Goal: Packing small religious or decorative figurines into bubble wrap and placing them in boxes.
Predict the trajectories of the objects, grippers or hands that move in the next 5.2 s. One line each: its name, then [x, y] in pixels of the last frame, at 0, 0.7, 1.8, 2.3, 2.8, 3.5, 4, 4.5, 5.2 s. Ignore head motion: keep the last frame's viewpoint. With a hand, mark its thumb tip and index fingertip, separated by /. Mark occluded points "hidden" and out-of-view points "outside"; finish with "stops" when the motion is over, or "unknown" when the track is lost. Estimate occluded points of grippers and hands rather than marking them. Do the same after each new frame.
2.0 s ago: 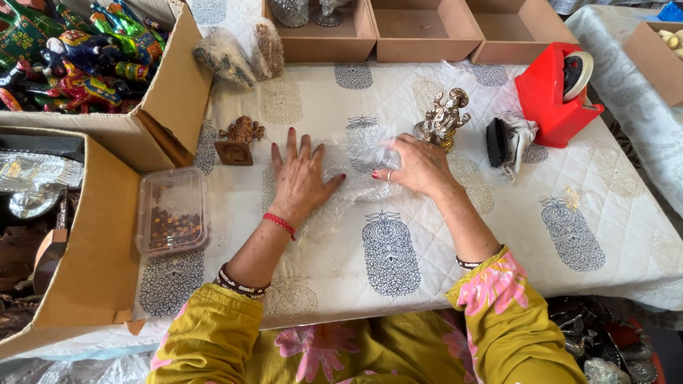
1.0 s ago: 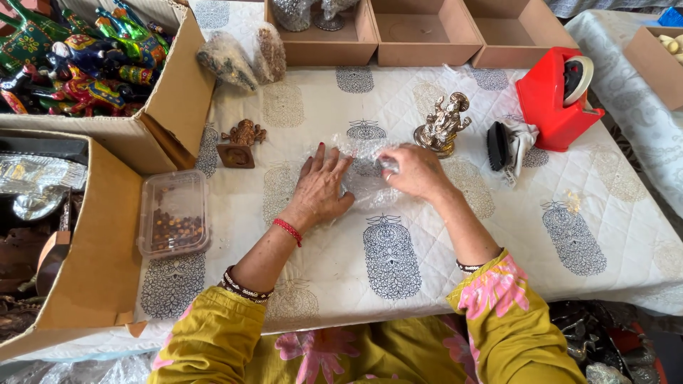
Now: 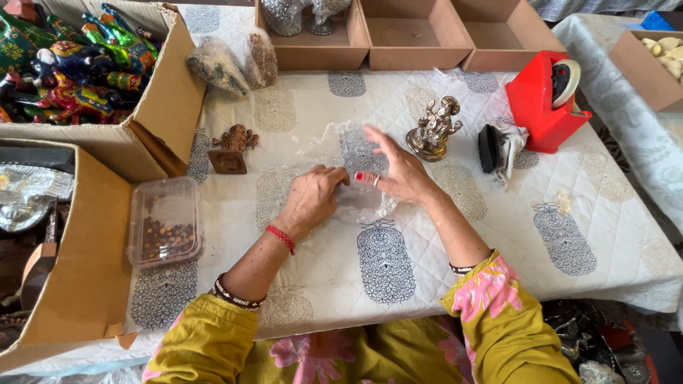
silver metal deity figurine: [434, 129] [434, 129] [356, 170] [340, 165] [344, 173] [352, 167] [351, 175] [342, 170] [339, 175]
clear bubble wrap sheet: [352, 176] [364, 190] [357, 205] [345, 198] [347, 200] [363, 189] [352, 186] [343, 175] [343, 179]
left hand: [329, 190]/[343, 184] [356, 211]/[360, 169] [341, 217]/[327, 143] [317, 150]/[330, 140] [331, 172]/[336, 155] [365, 230]/[358, 210] [340, 175]/[339, 163] [309, 185]/[321, 170] [288, 151]/[301, 138]
right hand: [355, 180]/[367, 124] [448, 113]/[485, 94] [360, 171]/[359, 154] [350, 173]/[352, 148] [351, 168]/[352, 159] [386, 141]/[379, 139] [345, 203]/[346, 157] [362, 167]/[361, 160] [361, 168]/[357, 165]

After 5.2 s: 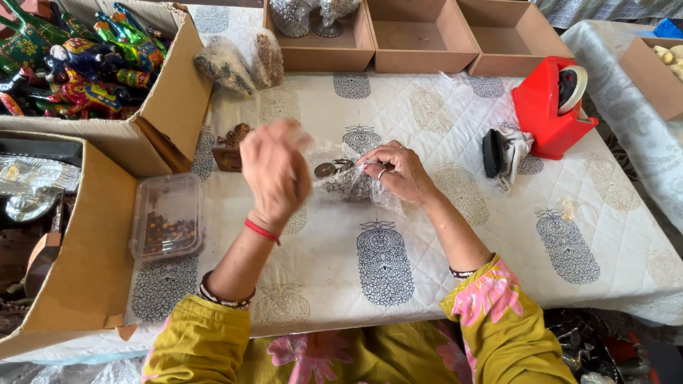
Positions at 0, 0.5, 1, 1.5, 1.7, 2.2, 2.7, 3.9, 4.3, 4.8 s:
silver metal deity figurine: [344, 175] [354, 172] [352, 177] [357, 181] [359, 181] [357, 179] [359, 184] [347, 182] stops
clear bubble wrap sheet: [347, 179] [357, 177] [363, 182] [359, 184] [360, 183] [357, 182] [359, 184] [345, 182] [347, 184] [351, 184]
left hand: [292, 149]/[306, 136] [369, 194]/[374, 183] [362, 188]/[371, 168] [348, 188]/[368, 168] [356, 182]/[371, 166] [357, 176]/[359, 143] [353, 198]/[354, 178] [333, 180]/[331, 158] [324, 156]/[321, 157] [329, 157]/[317, 128]
right hand: [365, 169]/[361, 166] [370, 165]/[366, 162] [393, 140]/[401, 118] [371, 162]/[371, 156] [375, 155]/[375, 154] [371, 167]/[369, 162] [370, 197]/[369, 172] [372, 185]/[366, 168] [369, 186]/[366, 167] [375, 185]/[368, 172]

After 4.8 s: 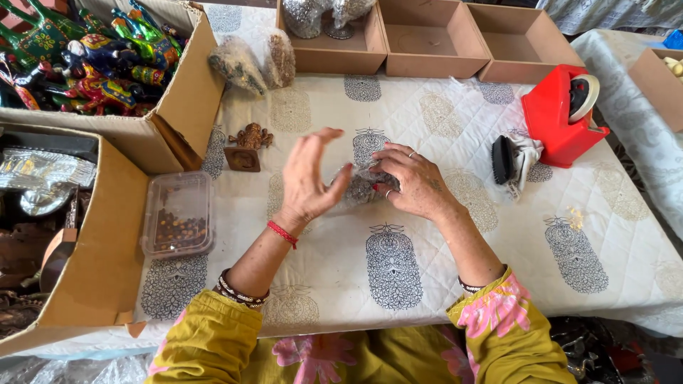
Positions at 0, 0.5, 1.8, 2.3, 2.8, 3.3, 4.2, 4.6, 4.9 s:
silver metal deity figurine: [361, 186] [359, 185] [372, 182] [373, 182] [377, 181] [377, 184] [379, 181] stops
clear bubble wrap sheet: [360, 186] [359, 185] [382, 179] [381, 175] [383, 177] [379, 180] [385, 176] stops
left hand: [339, 159]/[329, 130] [357, 191]/[353, 152] [369, 198]/[371, 180] [369, 200]/[371, 185] [378, 198]/[369, 184] [369, 176]/[365, 168] [375, 187]/[382, 170] [375, 187]/[382, 173] [375, 190]/[380, 179]
right hand: [384, 188]/[377, 175] [379, 175]/[378, 169] [462, 121]/[444, 105] [385, 170]/[381, 154] [403, 174]/[402, 164] [395, 175]/[387, 160] [409, 159]/[402, 154] [430, 140]/[423, 134] [396, 167]/[397, 161]

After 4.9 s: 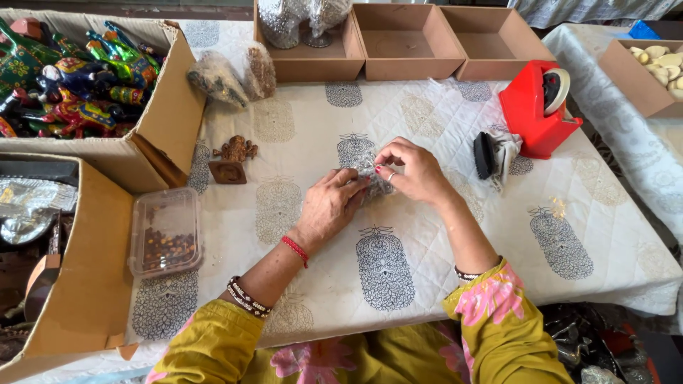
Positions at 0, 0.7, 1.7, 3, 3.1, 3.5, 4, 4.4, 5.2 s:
silver metal deity figurine: [368, 185] [361, 185] [362, 188] [363, 188] [363, 188] [363, 187] [363, 187] [363, 186] [356, 193]
strip of clear tape: hidden hidden hidden [565, 113] [564, 116] [560, 128] [559, 131] [529, 160] [367, 190]
left hand: [362, 192]/[365, 182] [361, 206]/[367, 182] [356, 208]/[361, 184] stops
right hand: [380, 168]/[381, 163] [400, 159]/[397, 154] [567, 112]/[570, 117] [574, 113]/[574, 114] [573, 118]/[572, 118] [564, 133]/[565, 134] [561, 133]/[564, 137] [535, 152]/[536, 152] [372, 187]/[376, 185]

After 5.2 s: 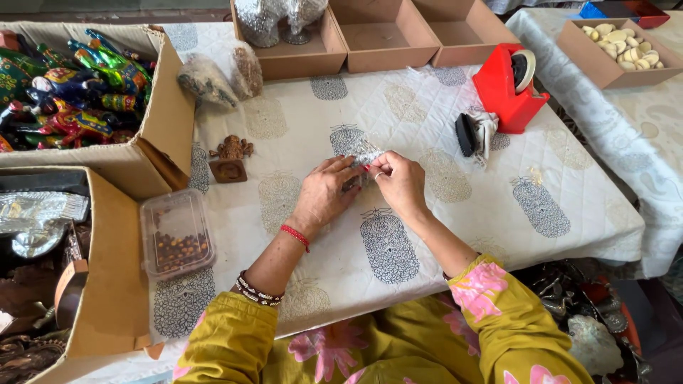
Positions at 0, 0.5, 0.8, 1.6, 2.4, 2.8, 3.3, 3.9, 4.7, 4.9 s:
silver metal deity figurine: [356, 174] [359, 172] [362, 171] [348, 172] [346, 170] [356, 167] [367, 178] [370, 182] [360, 157] [359, 158]
clear bubble wrap sheet: [361, 167] [364, 165] [367, 167] [342, 173] [343, 165] [356, 165] [367, 178] [370, 182] [360, 157] [359, 158]
left hand: [355, 188]/[360, 166] [357, 191]/[358, 168] [359, 190]/[355, 161] [315, 186]/[319, 168] [342, 153]/[333, 137] [339, 155]/[343, 145] [364, 161]/[359, 127] [360, 169]/[360, 132] [353, 147]/[342, 129] [356, 138]/[336, 122]
right hand: [371, 167]/[374, 165] [381, 171]/[389, 166] [393, 156]/[404, 151] [354, 162]/[353, 153] [351, 169]/[353, 150] [368, 139]/[371, 131] [372, 136]/[362, 138] [376, 134]/[372, 129] [373, 150]/[366, 139] [369, 158]/[364, 139]

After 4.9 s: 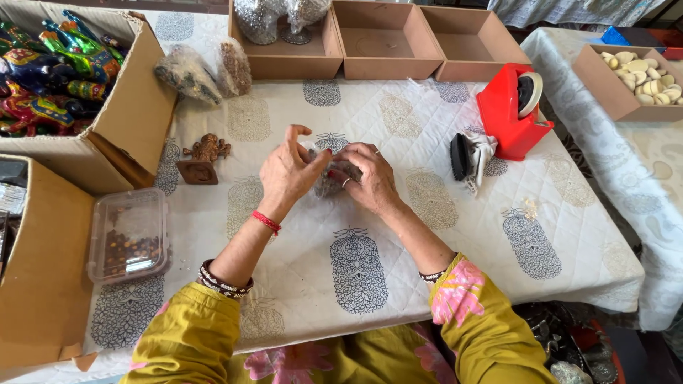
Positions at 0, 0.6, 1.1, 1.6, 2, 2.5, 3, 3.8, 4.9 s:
strip of clear tape: hidden hidden hidden hidden hidden hidden [535, 116] [539, 108] [533, 150]
left hand: [329, 155]/[311, 136] [322, 161]/[328, 145] [329, 166]/[324, 161] [329, 172]/[327, 167] [326, 169]/[325, 163] [324, 165]/[324, 163] stops
right hand: [342, 177]/[338, 157] [341, 175]/[337, 158] [358, 153]/[357, 154] [368, 149]/[369, 147] [357, 157]/[364, 141] [420, 132]/[421, 132] [545, 112]/[549, 111] [544, 109]/[549, 110] [533, 147]/[536, 147]

